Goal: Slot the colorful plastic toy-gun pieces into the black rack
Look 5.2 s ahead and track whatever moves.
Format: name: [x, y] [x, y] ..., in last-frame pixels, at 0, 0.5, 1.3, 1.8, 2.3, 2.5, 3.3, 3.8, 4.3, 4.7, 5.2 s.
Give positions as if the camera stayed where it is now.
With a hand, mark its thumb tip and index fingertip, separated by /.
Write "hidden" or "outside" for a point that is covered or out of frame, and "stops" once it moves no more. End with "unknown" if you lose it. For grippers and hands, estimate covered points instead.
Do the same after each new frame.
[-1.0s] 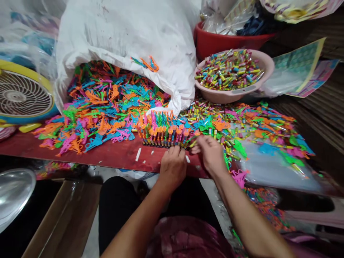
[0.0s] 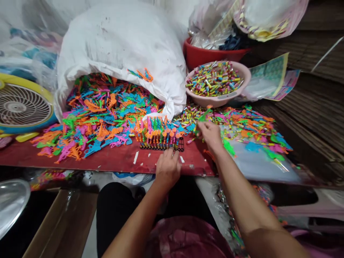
black slotted rack: [161, 144] [160, 143] [160, 144] [163, 142] [164, 145] [167, 144] [164, 145] [163, 142] [167, 140] [168, 139] [170, 140]
orange and pink toy guns: hidden hidden [176, 136] [202, 112] hidden hidden hidden hidden hidden hidden hidden
left hand: [177, 160]/[179, 152] [177, 160]/[179, 152] [176, 160]/[179, 151] [175, 160]/[179, 151] [169, 165]/[172, 161] [165, 169]/[170, 162] [167, 164]/[172, 158] [165, 163]/[172, 157] [174, 159]/[176, 149] [175, 156]/[177, 150] [173, 158]/[176, 150]
right hand: [199, 124]/[200, 130] [177, 146]/[179, 150] [175, 144]/[174, 145] [195, 120]/[195, 125] [165, 151]/[166, 153] [162, 153]/[163, 156] [167, 149]/[168, 157] [172, 145]/[171, 148] [177, 145]/[176, 148] stops

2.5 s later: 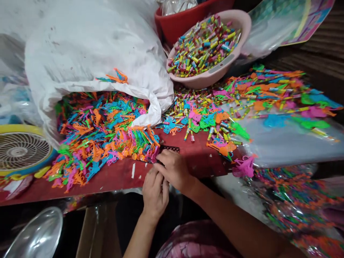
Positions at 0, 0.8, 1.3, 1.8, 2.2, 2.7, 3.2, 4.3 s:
black slotted rack: [156, 153] [154, 154] [152, 152] [158, 146] [159, 145] [161, 145] [157, 150] hidden
pink toy gun: hidden hidden hidden hidden [173, 138] [169, 140] [169, 146] [192, 118]
left hand: [163, 179]/[167, 171] [164, 174]/[168, 166] [160, 175]/[166, 167] [172, 165]/[172, 153] [172, 161]/[173, 154] [170, 164]/[173, 153] [163, 166]/[164, 160] unknown
right hand: [155, 163]/[158, 166] [159, 158]/[162, 167] [163, 152]/[163, 156] [170, 149]/[169, 153] [170, 147]/[169, 151] [170, 150]/[168, 151] [174, 155]/[169, 155] [193, 133]/[188, 127]

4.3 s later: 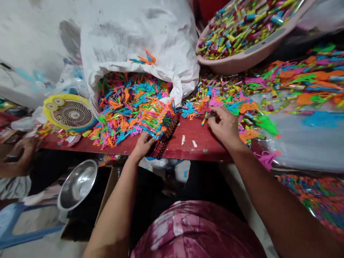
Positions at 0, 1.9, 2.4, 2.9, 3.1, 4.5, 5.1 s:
pink toy gun: [213, 105] [185, 121] [187, 122] stops
right hand: [212, 119]/[207, 112] [185, 127]/[181, 122] [175, 138]/[172, 140] [179, 139]/[174, 138] [175, 137]/[172, 138] [197, 126]/[194, 125] [198, 124]/[194, 123]

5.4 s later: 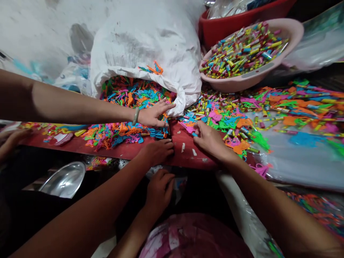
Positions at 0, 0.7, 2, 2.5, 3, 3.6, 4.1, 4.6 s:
right hand: [197, 137]/[193, 131] [188, 135]/[191, 135] [194, 134]/[199, 136] [198, 131]/[198, 133] [190, 133]/[186, 134] [202, 143]/[197, 138] stops

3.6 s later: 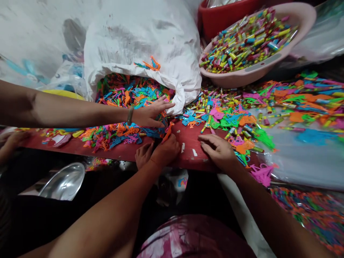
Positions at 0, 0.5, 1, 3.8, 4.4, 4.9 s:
right hand: [203, 143]/[197, 138] [203, 145]/[197, 140] [203, 145]/[197, 140] [221, 139]/[218, 135] stops

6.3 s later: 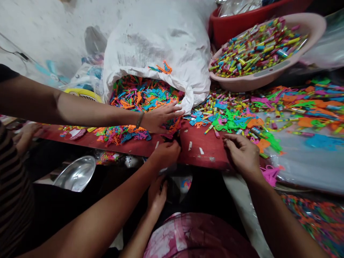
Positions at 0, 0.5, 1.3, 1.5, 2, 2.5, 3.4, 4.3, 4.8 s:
green, blue and orange toy-gun bunch: hidden hidden hidden hidden hidden [247, 130] [244, 129] [191, 158] [175, 151]
left hand: [172, 170]/[172, 167] [205, 118]/[208, 131] [182, 141]/[184, 154] [194, 141]/[192, 145] [198, 145]/[194, 148] [196, 139]/[196, 139] [196, 142]/[188, 150] [188, 179]/[187, 167] [183, 164]/[182, 158]
right hand: [227, 140]/[224, 136] [227, 140]/[223, 136] [227, 140]/[223, 137] [227, 139]/[224, 137] [227, 140]/[223, 136] [247, 132]/[248, 138] [238, 132]/[240, 134] [200, 159]/[198, 159] [185, 161]/[183, 161]

